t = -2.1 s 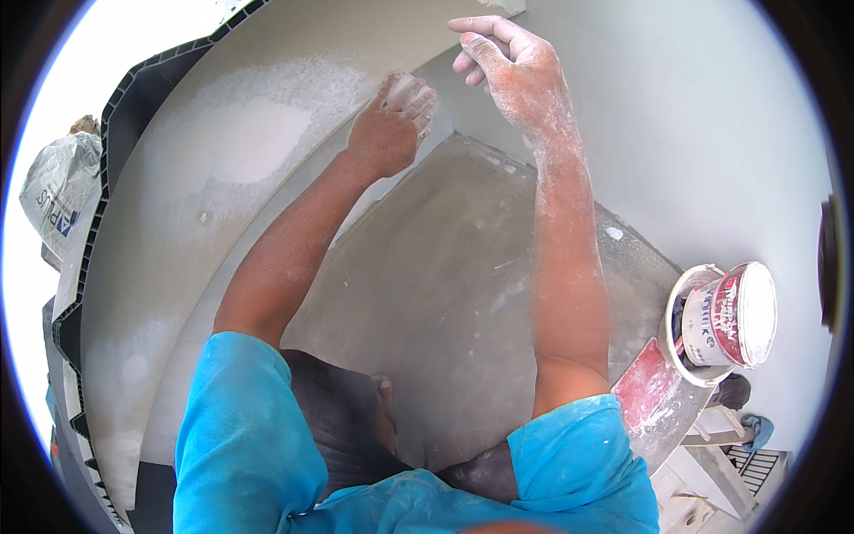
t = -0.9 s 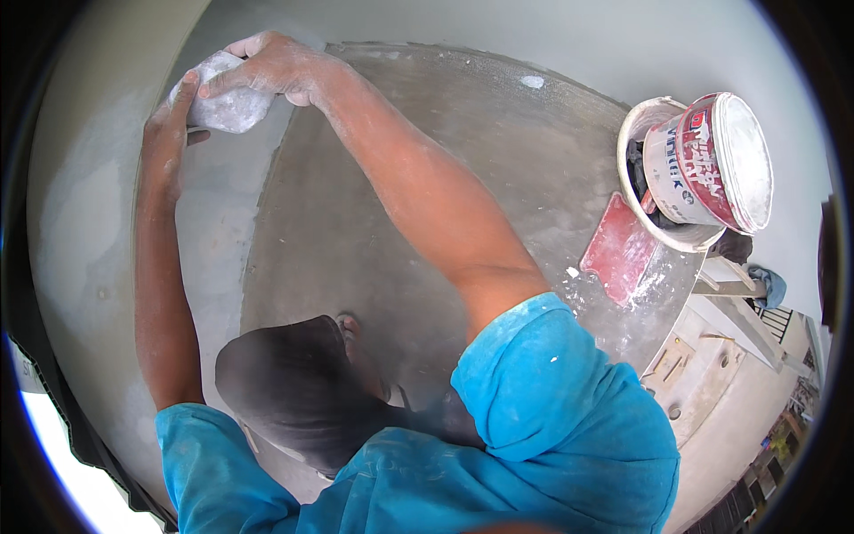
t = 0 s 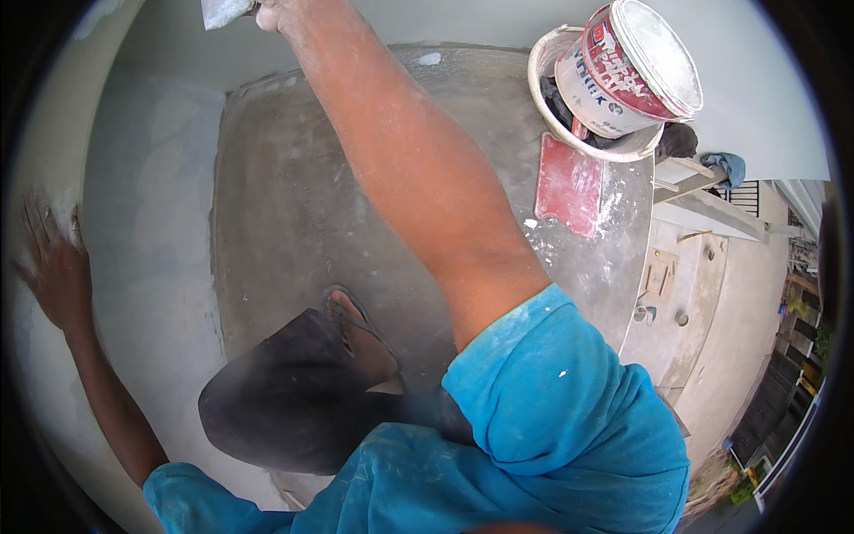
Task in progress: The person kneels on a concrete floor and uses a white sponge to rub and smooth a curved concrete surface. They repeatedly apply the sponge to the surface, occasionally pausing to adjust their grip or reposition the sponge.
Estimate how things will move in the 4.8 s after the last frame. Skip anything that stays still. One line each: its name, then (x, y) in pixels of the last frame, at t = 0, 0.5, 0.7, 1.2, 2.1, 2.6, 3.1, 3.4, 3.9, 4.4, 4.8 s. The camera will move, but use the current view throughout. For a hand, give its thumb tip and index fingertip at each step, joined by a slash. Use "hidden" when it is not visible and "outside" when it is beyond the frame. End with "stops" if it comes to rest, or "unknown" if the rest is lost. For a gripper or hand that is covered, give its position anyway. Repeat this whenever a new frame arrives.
white sanding sponge pad: (224, 11) (179, 16) (179, 33) (182, 11) (201, 37) (171, 44) (219, 12) (214, 4) outside outside (199, 9)
left hand: (66, 216)/(39, 202) (198, 145)/(187, 117) (239, 98)/(233, 93) (230, 28)/(251, 16) (165, 84)/(171, 77) (172, 114)/(167, 107) unknown
right hand: outside (163, 15)/(170, 6) (166, 41)/(169, 45) (182, 52)/(187, 32) (175, 47)/(186, 21) (134, 16)/outside outside outside outside outside outside

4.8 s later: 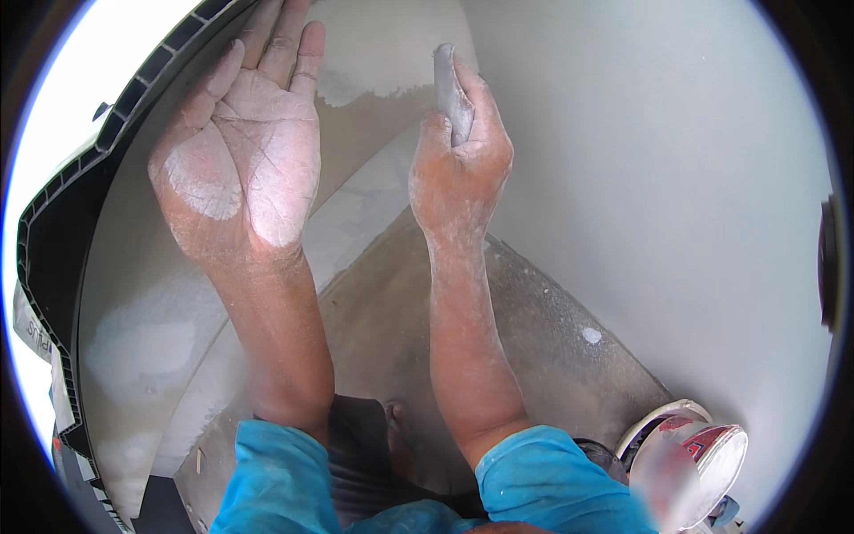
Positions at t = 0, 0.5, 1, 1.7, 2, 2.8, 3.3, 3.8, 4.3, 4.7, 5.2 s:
white sanding sponge pad: (451, 93) (452, 114) (514, 109) (536, 117) (650, 195) (807, 156) (776, 138) (438, 338) (430, 327) (524, 309) (494, 203)
left hand: (217, 46)/outside (396, 99)/(347, 24) (460, 29)/outside (463, 24)/outside (622, 67)/outside (505, 195)/(518, 153) (468, 185)/(473, 162) (486, 294)/(478, 268) (429, 340)/(427, 319) (522, 300)/(528, 282) (494, 191)/(485, 187)
right hand: (439, 113)/(453, 62) (452, 128)/(467, 80) (505, 119)/(530, 76) (527, 122)/(561, 84) (669, 191)/(713, 186) unknown

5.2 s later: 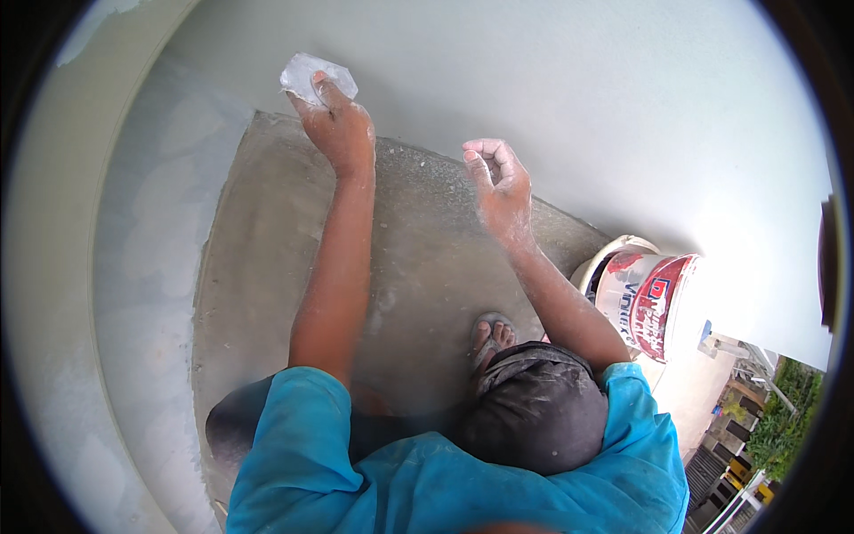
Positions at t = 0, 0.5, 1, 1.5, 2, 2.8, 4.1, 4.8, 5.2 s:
white sanding sponge pad: (318, 80) (451, 92) (469, 92) (434, 84) (455, 92) (434, 129) (498, 207) (551, 169) (668, 205)
left hand: (321, 73)/(311, 75) (486, 104)/(443, 75) (483, 101)/(440, 69) (466, 85)/(419, 62) (484, 100)/(440, 70) (441, 122)/(411, 115) (456, 183)/(461, 170) (303, 219)/(301, 208) (248, 282)/(250, 271)
right hand: (471, 152)/(470, 144) (541, 143)/(540, 135) (548, 146)/(548, 137) (537, 148)/(536, 139) (532, 155)/(530, 148) (548, 165)/(547, 156) (477, 202)/(465, 179) (505, 166)/(517, 147) (606, 170)/(646, 173)

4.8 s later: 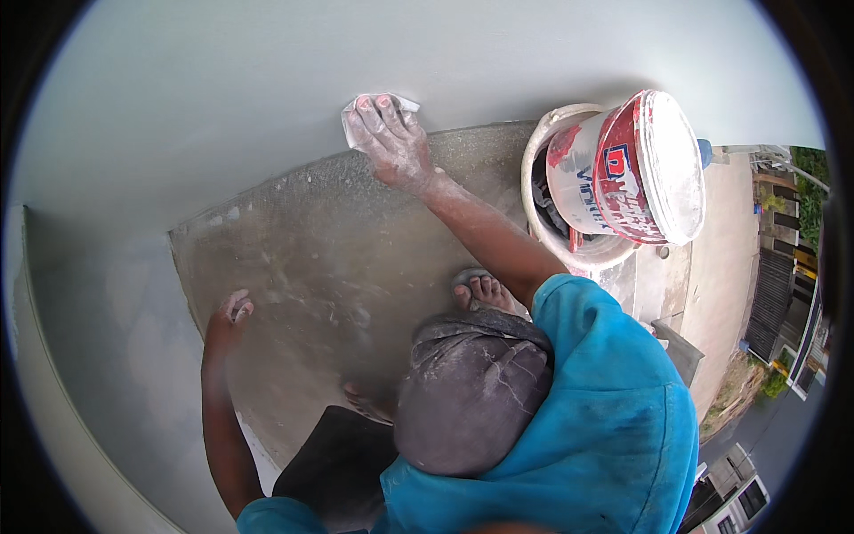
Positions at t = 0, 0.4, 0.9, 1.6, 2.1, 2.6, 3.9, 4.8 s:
white sanding sponge pad: (378, 120) (532, 57) (411, 78) hidden hidden hidden hidden hidden
left hand: (248, 304)/(243, 293) (256, 372)/(253, 361) (258, 348)/(254, 341) (244, 315)/(242, 306) (244, 310)/(241, 303) (240, 310)/(238, 309) (238, 304)/(233, 298) (206, 370)/(195, 354)
right hand: (362, 136)/(350, 114) (448, 68)/(500, 34) (360, 134)/(380, 69) unknown

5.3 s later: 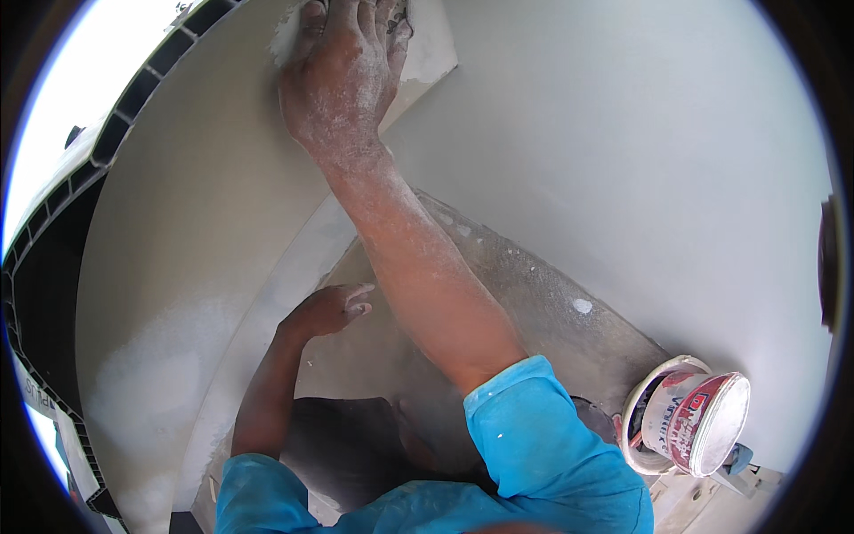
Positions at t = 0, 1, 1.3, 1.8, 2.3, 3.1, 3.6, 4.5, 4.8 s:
white sanding sponge pad: (363, 19) (279, 51) (355, 7) outside (277, 50) (383, 23) (245, 120) (302, 54) (345, 70)
left hand: (367, 313)/(364, 295) (360, 294)/(364, 274) (375, 297)/(373, 278) (374, 300)/(370, 281) (364, 297)/(358, 277) (385, 297)/(375, 285) (356, 289)/(355, 271) (367, 291)/(367, 272) (373, 303)/(378, 286)
right hand: (307, 35)/outside (250, 87)/(283, 11) (307, 56)/outside (357, 18)/outside (267, 91)/(287, 13) (317, 59)/outside (211, 179)/(225, 98) (250, 97)/(279, 29) (289, 115)/(321, 43)

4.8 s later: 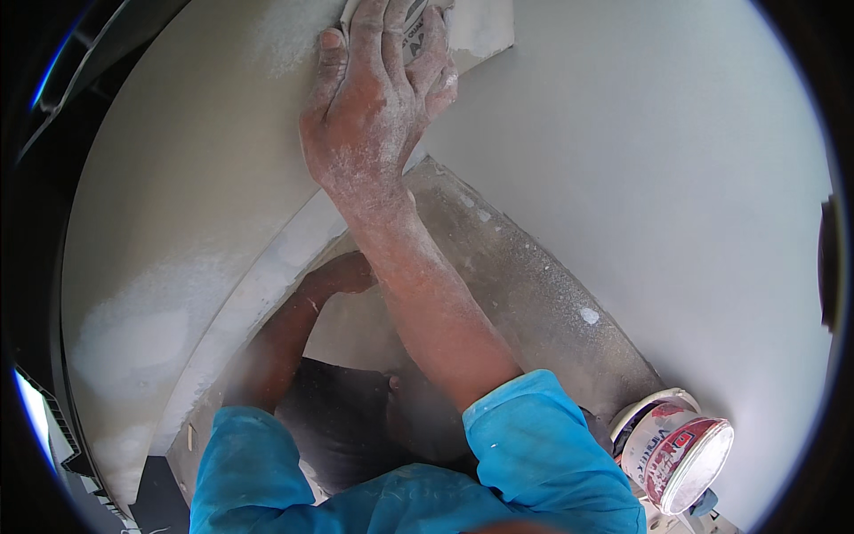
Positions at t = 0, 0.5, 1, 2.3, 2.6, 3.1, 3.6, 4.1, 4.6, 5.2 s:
white sanding sponge pad: (394, 24) (319, 69) (387, 72) (414, 78) (417, 58) (487, 63) (478, 59) (380, 65) (443, 51) (424, 54)
left hand: (381, 274)/(389, 256) (376, 262)/(379, 244) (371, 260)/(370, 249) (393, 253)/(388, 230) (378, 266)/(378, 245) (379, 280)/(380, 251) (379, 269)/(376, 254) (401, 270)/(403, 249) (384, 258)/(384, 239) (380, 250)/(384, 236)
right hand: (325, 63)/outside (273, 126)/(299, 55) (315, 125)/(365, 63) (373, 90)/(429, 54) (385, 77)/(427, 41) (432, 72)/(487, 44) (429, 80)/(474, 53) (317, 107)/(370, 48) (353, 46)/(421, 0) (331, 76)/(400, 26)

